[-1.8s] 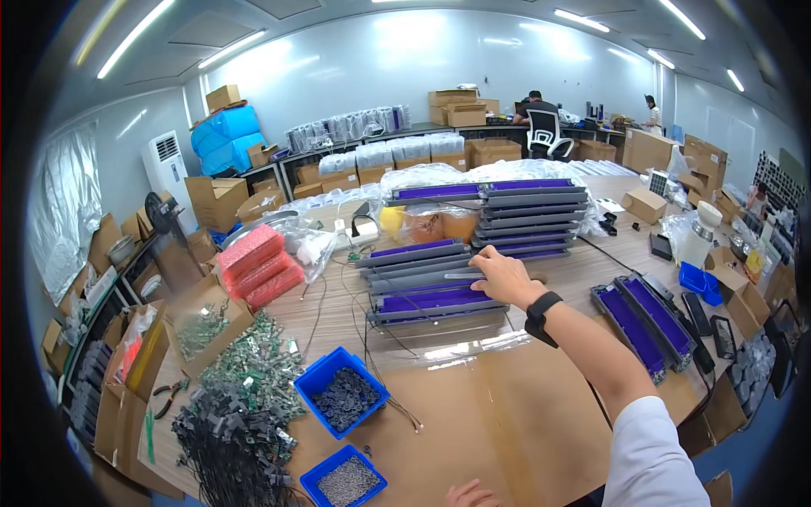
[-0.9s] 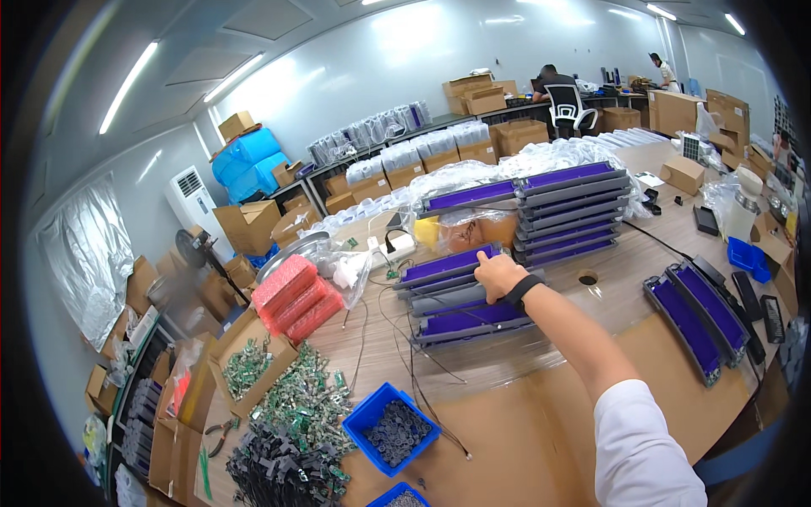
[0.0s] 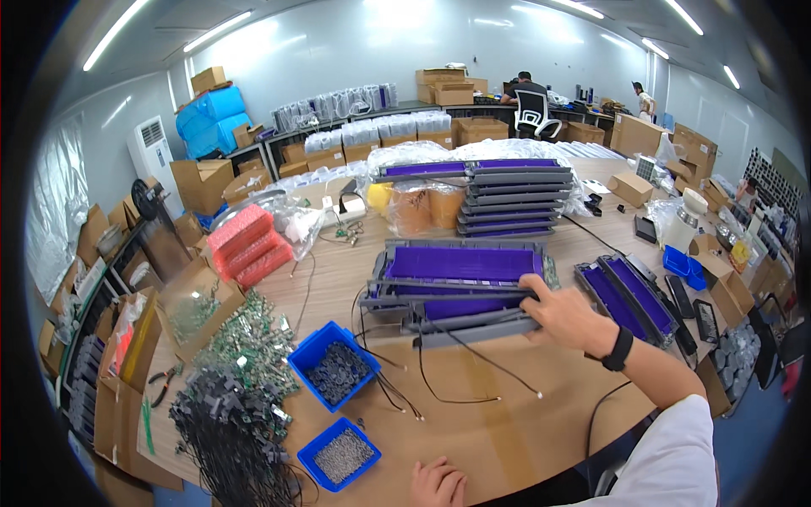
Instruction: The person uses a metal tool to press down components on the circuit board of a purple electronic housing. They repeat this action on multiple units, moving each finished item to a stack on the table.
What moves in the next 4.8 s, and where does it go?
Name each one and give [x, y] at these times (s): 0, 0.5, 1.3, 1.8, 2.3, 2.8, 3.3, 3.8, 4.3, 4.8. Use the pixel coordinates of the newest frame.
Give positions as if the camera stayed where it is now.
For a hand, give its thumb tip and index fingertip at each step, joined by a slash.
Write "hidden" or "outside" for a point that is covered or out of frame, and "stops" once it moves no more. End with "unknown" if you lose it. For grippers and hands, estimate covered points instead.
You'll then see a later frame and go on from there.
metal tweezers: [483, 318] [494, 336] [510, 364] [570, 448] [519, 481] [521, 491] [515, 461] [513, 500] [500, 479] [500, 491]
purple and gray housing: [471, 314] [475, 333] [492, 356] [541, 435] [533, 438] [537, 439] [543, 435] [538, 440] stops
bunch of purple and gray housings: [459, 270] [452, 291] stops
left hand: [464, 480]/[463, 475] [465, 475]/[463, 474] [459, 472]/[458, 471] [458, 477]/[447, 474] outside/[494, 503] [490, 497]/[475, 468] [503, 487]/[490, 450] [503, 486]/[489, 468] [502, 489]/[491, 477] [501, 489]/[491, 481]
right hand: [530, 334]/[534, 311] [514, 344]/[522, 320] [518, 359]/[515, 346] [576, 447]/[566, 432] [513, 487]/[517, 472] [535, 486]/[525, 472] [538, 447]/[532, 441] [524, 485]/[525, 477] [526, 471]/[516, 474] [523, 477]/[517, 475]

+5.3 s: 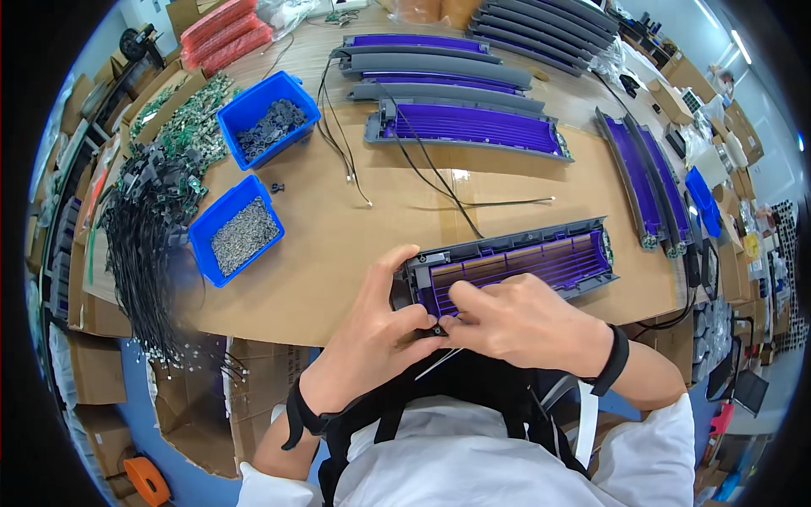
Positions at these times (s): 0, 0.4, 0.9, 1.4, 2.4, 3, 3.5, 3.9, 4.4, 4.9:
metal tweezers: [438, 363] [471, 346] [496, 357] [470, 345] [479, 320] [472, 328] [481, 326] [493, 326] [491, 325] [519, 325]
purple and gray housing: [504, 273] [508, 281] [499, 296] [489, 292] [490, 284] [469, 273] [468, 274] [471, 272] [467, 260] [466, 255]
left hand: [435, 343]/[427, 325] [436, 348]/[442, 330] [414, 352]/[420, 334] [394, 334]/[403, 316] [433, 332]/[446, 321] [386, 315]/[408, 307] [442, 324]/[451, 311] [444, 320]/[453, 309] [454, 317]/[476, 299] [471, 319]/[496, 301]
right hand: [469, 337]/[469, 325] [504, 323]/[478, 318] [527, 333]/[499, 332] [510, 329]/[490, 319] [515, 310]/[504, 303] [513, 315]/[491, 308] [514, 313]/[490, 302] [527, 313]/[510, 300] [522, 315]/[508, 303] [552, 310]/[536, 300]

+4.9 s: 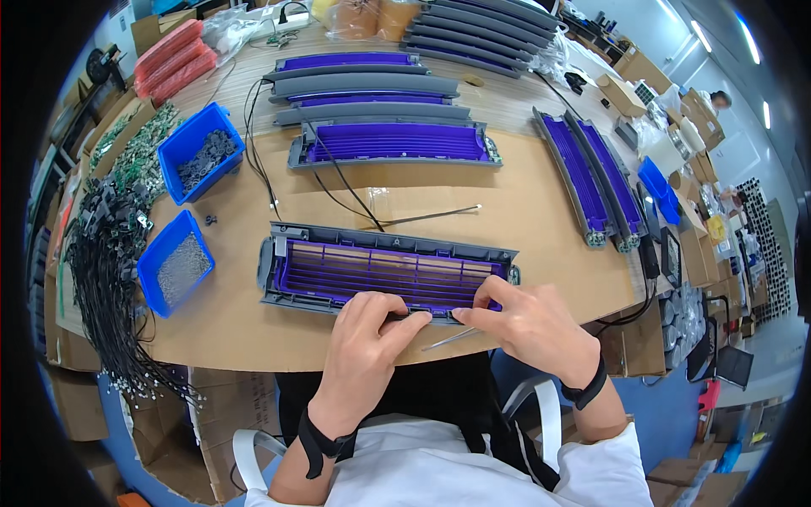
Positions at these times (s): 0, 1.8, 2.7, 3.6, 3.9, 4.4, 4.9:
metal tweezers: [451, 338] [489, 315] [463, 318] [451, 319] [452, 315] [451, 317] [468, 304]
purple and gray housing: [389, 273] [369, 268] [360, 264] stops
left hand: [399, 336]/[421, 317] [455, 350]/[450, 336] [442, 353]/[443, 340] [435, 353]/[440, 339] stops
right hand: [485, 322]/[466, 312] [482, 333]/[481, 330] [474, 319]/[460, 309] [474, 321]/[455, 312] [466, 322]/[450, 310] [467, 321]/[454, 311] [476, 322]/[470, 307]

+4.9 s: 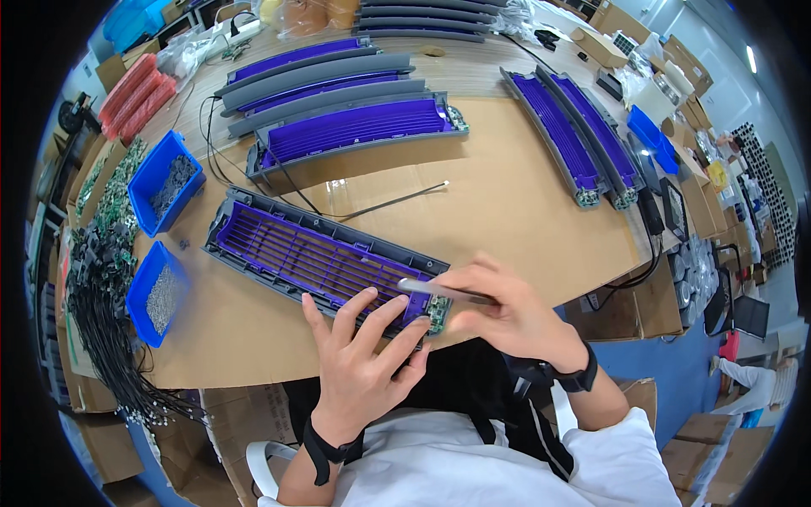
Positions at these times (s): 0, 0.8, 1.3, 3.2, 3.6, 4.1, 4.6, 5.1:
metal tweezers: [445, 292] hidden hidden [460, 237] [399, 264] [441, 322] [402, 314] [382, 282]
purple and gray housing: [327, 260] [331, 267] [328, 263] [343, 262] [338, 263] [332, 256] [334, 253] [353, 280]
left hand: [418, 346]/[422, 329] [423, 359]/[421, 335] [418, 350]/[419, 326] [412, 346]/[389, 331] [408, 340]/[404, 321] [423, 344]/[404, 324] [424, 346]/[411, 324] [435, 379]/[425, 358]
right hand: [457, 310]/[447, 295] [479, 352]/[441, 307] [471, 344]/[443, 298] [433, 288]/[437, 282] [424, 294]/[435, 280] [458, 324]/[452, 312] [429, 316]/[436, 311] [412, 293]/[427, 267]

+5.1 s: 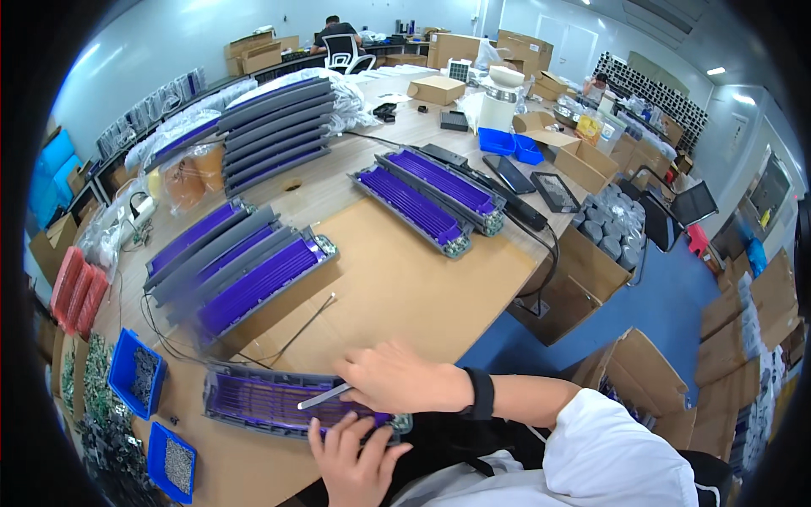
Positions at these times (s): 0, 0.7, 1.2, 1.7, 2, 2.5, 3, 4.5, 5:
metal tweezers: [326, 395] [421, 188] [276, 315] [392, 370] [339, 433] [337, 441] [331, 434] [360, 459] [369, 434]
purple and gray housing: [304, 403] [418, 191] [412, 200] stops
purple and gray housing: [264, 284] [264, 284] [261, 293] [350, 365] [333, 370] [344, 367] [342, 367] [350, 372] [353, 372]
left hand: [403, 446]/[384, 435] [310, 440]/[304, 432] [302, 438]/[297, 431] [330, 448]/[280, 424] [338, 445]/[288, 410] [342, 442]/[320, 428] [344, 443]/[327, 432] stops
right hand: [351, 394]/[352, 370] [429, 206]/[435, 190] [295, 296]/[288, 294] [416, 355]/[393, 353] [371, 427]/[352, 423] [368, 423]/[350, 423] [358, 418]/[347, 416] [362, 427]/[356, 420] [376, 402]/[359, 407]

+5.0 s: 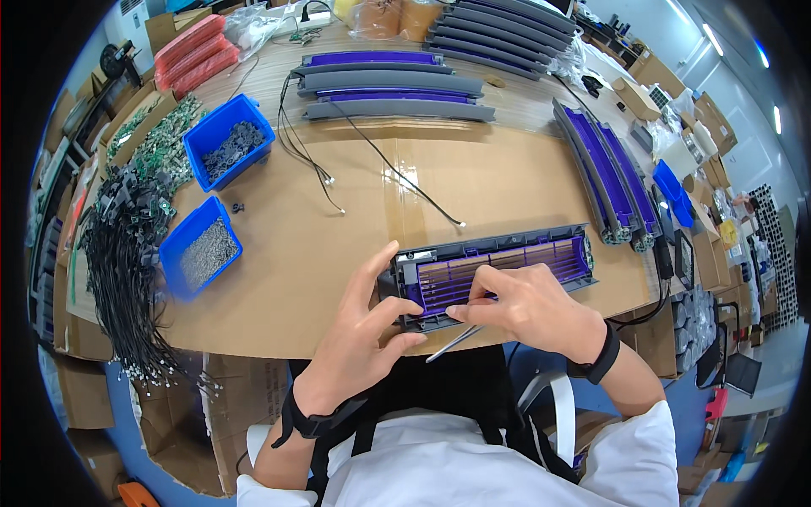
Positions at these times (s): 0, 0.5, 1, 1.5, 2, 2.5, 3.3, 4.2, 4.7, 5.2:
metal tweezers: [455, 342] [471, 355] [445, 345] [458, 337] [466, 322] [484, 322] [476, 333] [488, 341] [509, 292] [491, 303]
purple and gray housing: [488, 275] [473, 289] [462, 280] [444, 265] [445, 263] [447, 262] [426, 264] [406, 253] [393, 249] [393, 249]
left hand: [417, 337]/[413, 315] [383, 343]/[408, 318] [356, 331]/[393, 312] [402, 313]/[414, 298] [398, 312]/[414, 297] [442, 316]/[460, 295] [395, 310]/[406, 300] [430, 316]/[451, 305] [427, 320]/[434, 300] [471, 333]/[469, 324]
right hand: [485, 316]/[467, 311] [500, 323]/[476, 315] [477, 316]/[466, 311] [488, 310]/[477, 301] [497, 300]/[474, 294] [513, 308]/[495, 298] [512, 316]/[500, 311] [522, 323]/[503, 312] [512, 306]/[512, 307] [494, 337]/[497, 339]

